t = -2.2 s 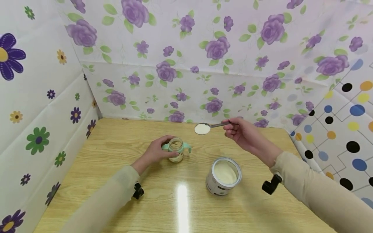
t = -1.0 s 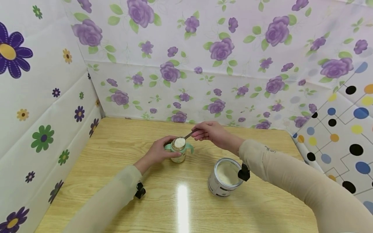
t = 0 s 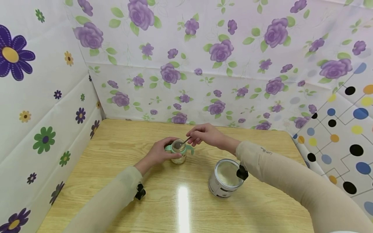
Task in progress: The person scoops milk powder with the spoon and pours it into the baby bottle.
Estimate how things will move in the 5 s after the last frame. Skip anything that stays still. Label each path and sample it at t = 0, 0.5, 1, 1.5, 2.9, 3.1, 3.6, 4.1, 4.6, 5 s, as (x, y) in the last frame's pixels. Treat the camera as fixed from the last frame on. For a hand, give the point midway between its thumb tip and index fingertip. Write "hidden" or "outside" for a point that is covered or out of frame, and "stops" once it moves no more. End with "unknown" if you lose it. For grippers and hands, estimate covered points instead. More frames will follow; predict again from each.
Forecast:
brown long-handled spoon: (186, 140) (187, 140) (187, 139) (187, 139) (243, 162) (239, 166) stops
left hand: (180, 147) (179, 147) (179, 146) (179, 147) (180, 147) (180, 147) (186, 142) (213, 158) (223, 171) (224, 172)
right hand: (187, 134) (188, 135) (188, 135) (188, 133) (250, 151) (244, 158) (241, 160) (241, 159) (242, 160) (244, 164)

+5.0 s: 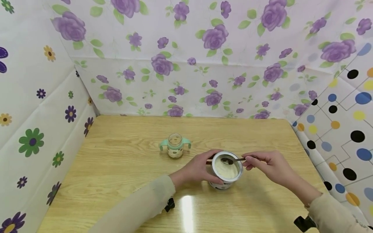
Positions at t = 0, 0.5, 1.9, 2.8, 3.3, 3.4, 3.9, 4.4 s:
brown long-handled spoon: (237, 160) (232, 170) (236, 163) stops
left hand: (222, 166) (222, 166) (222, 165) (221, 165) (221, 165) (221, 165) (221, 166) (213, 158)
right hand: (241, 157) (236, 166) (246, 156) stops

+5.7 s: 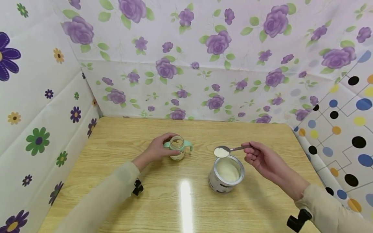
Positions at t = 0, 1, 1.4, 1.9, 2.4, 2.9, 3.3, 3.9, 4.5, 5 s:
brown long-handled spoon: (233, 150) (189, 128) (186, 133) (184, 136) (184, 137) (183, 138) (185, 138) (186, 139) (186, 135) (186, 132)
right hand: (244, 142) (196, 119) (189, 125) (187, 125) (186, 126) (183, 134) (186, 135) (187, 134) (186, 128) (187, 125)

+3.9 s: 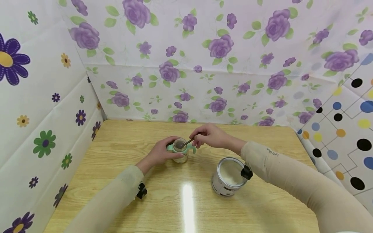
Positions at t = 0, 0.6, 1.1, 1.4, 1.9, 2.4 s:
brown long-handled spoon: (189, 141) (189, 137) (190, 135) (193, 129) (238, 138) (242, 166)
right hand: (190, 136) (190, 130) (190, 127) (199, 119) (247, 129) (247, 154)

